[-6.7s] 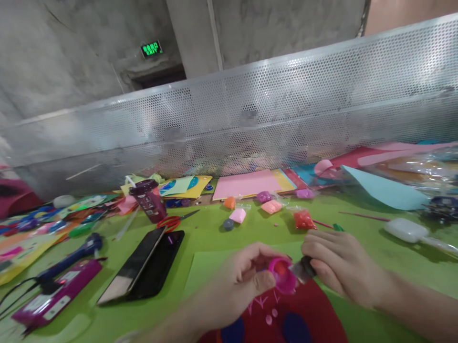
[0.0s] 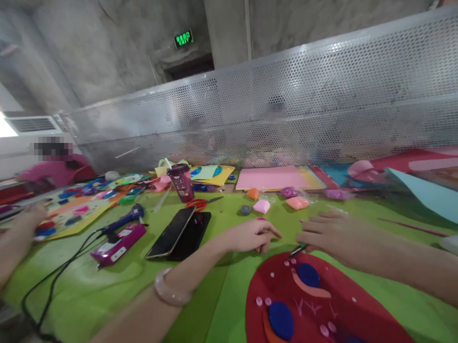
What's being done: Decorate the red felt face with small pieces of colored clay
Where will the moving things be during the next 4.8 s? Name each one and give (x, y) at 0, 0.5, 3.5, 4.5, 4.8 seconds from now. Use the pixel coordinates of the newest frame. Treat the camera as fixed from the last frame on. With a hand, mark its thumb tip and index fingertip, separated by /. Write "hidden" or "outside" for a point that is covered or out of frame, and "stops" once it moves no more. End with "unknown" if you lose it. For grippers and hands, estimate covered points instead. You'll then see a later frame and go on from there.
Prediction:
left hand: (269, 239)/(280, 241) (271, 240)/(275, 243) (268, 232)/(268, 235) (267, 254)/(272, 251) (266, 255)/(273, 253)

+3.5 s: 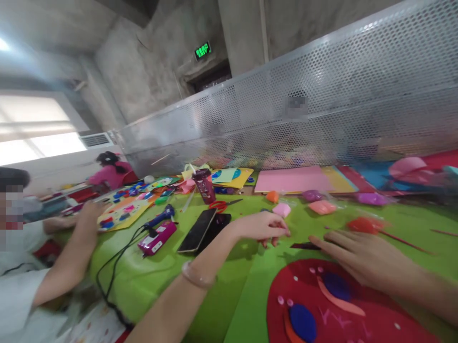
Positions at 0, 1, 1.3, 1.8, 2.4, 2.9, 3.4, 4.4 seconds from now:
green-handled utility knife: hidden (325, 248) (327, 247) (332, 247) (328, 245) (331, 245) (333, 243) (337, 240)
left hand: (290, 238)/(290, 241) (289, 260)/(295, 258) (288, 261)/(296, 260) (288, 261)/(295, 262) (287, 261)/(295, 262) (291, 259)/(296, 261) (296, 262)/(297, 261) (295, 261)/(294, 261)

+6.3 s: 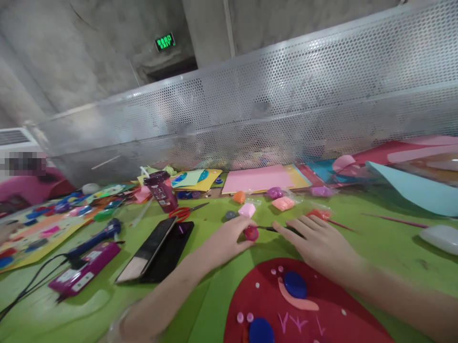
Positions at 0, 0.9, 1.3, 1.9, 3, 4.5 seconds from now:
small pink plastic cap: (250, 233) (269, 245) (245, 228) stops
green-handled utility knife: (290, 230) (315, 233) stops
small piece of red clay: hidden (272, 247) (282, 229) (274, 248) stops
left hand: (255, 240)/(258, 228) (281, 258)/(275, 247) (247, 236)/(250, 214) (276, 252)/(276, 251) (276, 250)/(269, 255) (275, 248)/(270, 252)
right hand: (300, 233)/(275, 225) (275, 245)/(279, 253) (285, 228)/(284, 234) (279, 250)/(287, 259) (284, 247)/(275, 255) (283, 250)/(279, 254)

